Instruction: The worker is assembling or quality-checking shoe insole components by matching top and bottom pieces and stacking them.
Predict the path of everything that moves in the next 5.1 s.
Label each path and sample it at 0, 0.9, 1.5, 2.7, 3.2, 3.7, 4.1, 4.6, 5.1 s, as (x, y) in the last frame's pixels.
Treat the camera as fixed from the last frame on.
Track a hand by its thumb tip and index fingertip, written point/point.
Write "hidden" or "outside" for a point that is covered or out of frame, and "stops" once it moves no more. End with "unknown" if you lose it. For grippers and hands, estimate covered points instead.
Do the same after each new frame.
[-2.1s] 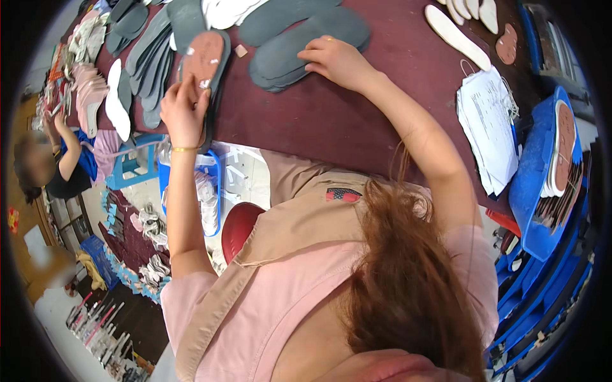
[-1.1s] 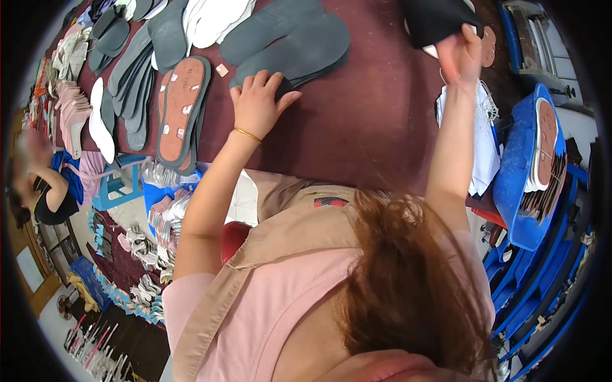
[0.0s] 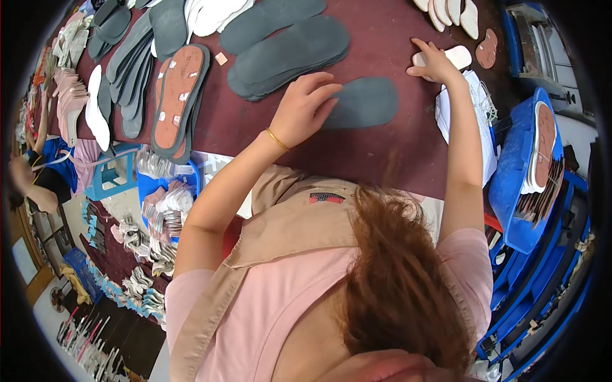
gray fabric insole cover: (356, 104) (343, 125) (344, 122) (187, 93) stops
brown and white insole board: (444, 59) (344, 106) (351, 103) (171, 91) stops
gray fabric insole cover: (290, 51) (290, 51) (290, 51) (342, 15) (369, 90) (363, 84) (363, 84) (355, 125) (357, 124)
brown and white insole board: hidden hidden hidden hidden hidden outside (359, 109) (356, 106) (363, 108)
left hand: (333, 102)/(341, 88) (306, 125)/(301, 87) (341, 125)/(350, 103) (286, 91)/(280, 67) (333, 96)/(336, 84) (332, 66)/(339, 39) (320, 133)/(320, 101) (318, 123)/(313, 89) (353, 126)/(362, 109)
right hand: (415, 70)/(421, 40) (397, 88)/(397, 88) (379, 85)/(390, 72) (373, 1)/outside (383, 79)/(385, 73) (497, 12)/(495, 13) (417, 86)/(411, 87) (400, 96)/(405, 92) (375, 83)/(388, 63)

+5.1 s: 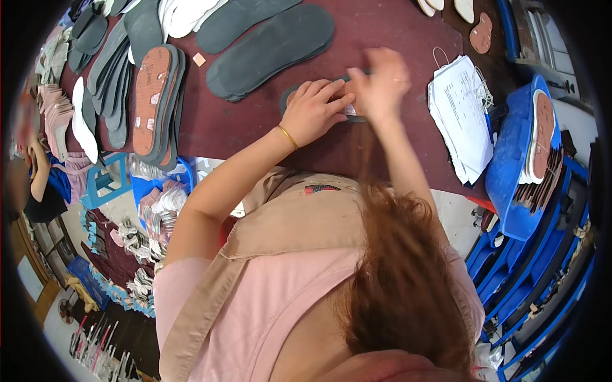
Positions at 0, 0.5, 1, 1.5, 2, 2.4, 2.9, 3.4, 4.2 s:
gray fabric insole cover: (344, 117) (170, 72) (165, 98) stops
brown and white insole board: (350, 98) (150, 70) (148, 97) stops
gray fabric insole cover: (271, 50) (271, 50) (266, 49) outside (370, 85) (353, 98) (344, 108) (344, 122) (352, 114)
brown and white insole board: hidden hidden hidden hidden hidden outside (351, 73) (345, 102) (352, 98)
left hand: (341, 118)/(350, 100) (157, 99)/(143, 84) (265, 111)/(263, 106) (269, 84)/(261, 68) (325, 69)/(319, 60) (317, 125)/(317, 118) (298, 92)/(296, 57) (305, 123)/(299, 87) (343, 113)/(356, 92)
right hand: (362, 72)/(375, 50) (265, 72)/(261, 64) (265, 75)/(264, 73) outside (382, 53)/(384, 34) outside (417, 49)/(402, 47) (394, 82)/(401, 77) (361, 61)/(379, 48)

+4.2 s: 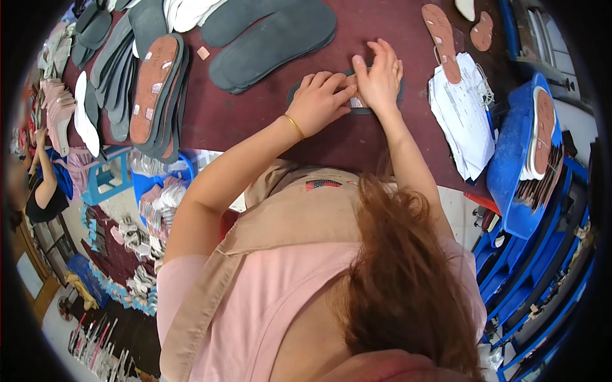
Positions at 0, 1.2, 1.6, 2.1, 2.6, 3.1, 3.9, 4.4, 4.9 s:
gray fabric insole cover: (352, 109) (163, 88) stops
brown and white insole board: (352, 93) (147, 87) stops
gray fabric insole cover: (273, 45) (262, 44) (466, 5) (363, 67) (400, 72) (358, 99) (349, 118) (350, 115) (260, 50)
brown and white insole board: (466, 8) (466, 8) (466, 8) (466, 8) (466, 8) outside (348, 97) (355, 94) (235, 37)
gray fabric insole cover: hidden hidden hidden (331, 72) (246, 37) (251, 42) stops
left hand: (343, 109)/(356, 88) (271, 92)/(266, 76) (273, 76)/(260, 64) (320, 67)/(311, 78) (220, 60)/(187, 48) (322, 104)/(331, 89) (301, 117)/(295, 84) (338, 113)/(348, 92) (227, 83)/(224, 55)
right hand: (361, 57)/(379, 45) (278, 43)/(275, 41) (491, 14)/outside (379, 65)/(378, 60) (385, 98)/(392, 89) (466, 14)/(466, 9) (397, 87)/(400, 81) (393, 91)/(401, 83) (339, 36)/(340, 32)

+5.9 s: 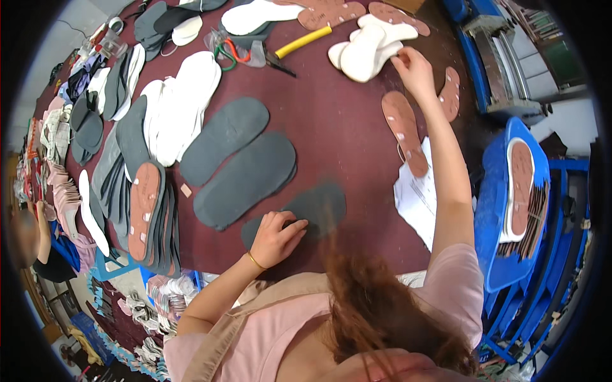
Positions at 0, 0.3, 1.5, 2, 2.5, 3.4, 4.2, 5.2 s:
gray fabric insole cover: (301, 216) (292, 218) (292, 218) (292, 218) (292, 218) (301, 235) (174, 221) (147, 228)
brown and white insole board: hidden hidden (328, 135) (350, 130) (292, 231) (299, 220) hidden (135, 225)
gray fabric insole cover: (245, 179) (245, 179) (245, 179) (245, 179) (245, 179) (245, 179) (245, 179) (258, 181)
brown and white insole board: (332, 15) (330, 15) (345, 21) hidden hidden hidden hidden hidden
left hand: (301, 232)/(304, 223) (284, 185)/(282, 173) (333, 71)/(358, 92) (328, 146)/(338, 122) (268, 250)/(258, 224) (294, 235)/(299, 217) (151, 231)/(155, 206) (256, 161)/(247, 147)
right hand: (394, 59)/(399, 54) (344, 27)/(351, 23) (339, 114)/(323, 109) (387, 87)/(380, 82) (340, 189)/(344, 177) (324, 194)/(332, 178) (288, 178)/(286, 162) (289, 151)/(287, 146)

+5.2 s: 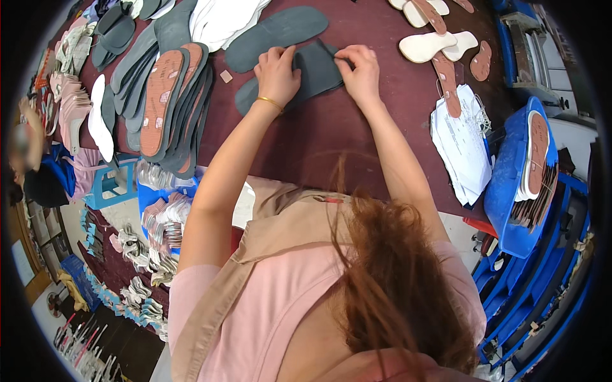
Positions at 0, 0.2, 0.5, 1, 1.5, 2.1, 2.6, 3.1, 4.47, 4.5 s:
gray fabric insole cover: (308, 74) (309, 76) (252, 91) (276, 33) (266, 66) stops
gray fabric insole cover: hidden hidden (309, 87) (309, 87) (328, 94) (323, 95) (228, 95) (323, 143) (348, 159) (350, 159)
brown and white insole board: (427, 46) (427, 46) (427, 46) (427, 46) (427, 46) (427, 46) (434, 46) (427, 78) (355, 141) (357, 141)
left hand: (302, 65)/(296, 50) (317, 61)/(316, 51) (245, 69)/(240, 63) outside (347, 109)/(350, 104) (349, 96)/(349, 92) (232, 82)/(232, 79) (361, 155)/(367, 128) (342, 157)/(353, 138) (343, 157)/(355, 138)
right hand: (339, 60)/(339, 53) (336, 68)/(339, 65) (325, 92)/(329, 77) (345, 109)/(346, 96) (375, 103)/(379, 98) (359, 110)/(361, 102) (403, 60)/(398, 43) (477, 102)/(489, 103) (381, 133)/(394, 120) (374, 130)/(388, 116)

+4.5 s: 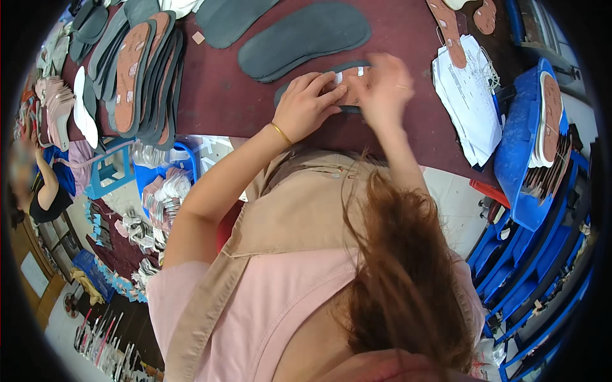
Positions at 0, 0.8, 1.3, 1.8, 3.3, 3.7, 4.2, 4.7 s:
gray fabric insole cover: (340, 109) (217, 89) (217, 89) (217, 89) (217, 89) (217, 89) (217, 89) hidden
brown and white insole board: (348, 89) (201, 87) (201, 87) (201, 87) (201, 87) (201, 87) (201, 87) hidden
gray fabric insole cover: (304, 39) (294, 34) (295, 33) (97, 56) (346, 103) (347, 101) (299, 69) (222, 79)
brown and white insole board: (447, 31) (447, 31) (447, 31) (447, 31) (342, 82) (347, 80) (284, 52) (204, 78)
left hand: (335, 109)/(347, 87) (336, 46)/(335, 42) (335, 44)/(335, 39) (61, 71)/(65, 73) (310, 124)/(292, 85) (330, 107)/(332, 80) (271, 93)/(269, 70) (335, 42)/(333, 40)
right hand: (370, 80)/(384, 65) (381, 52)/(382, 49) (349, 48)/(351, 45) (321, 43)/(323, 30) (389, 66)/(393, 62) (387, 69)/(393, 65) (423, 42)/(429, 39) (381, 47)/(382, 41)

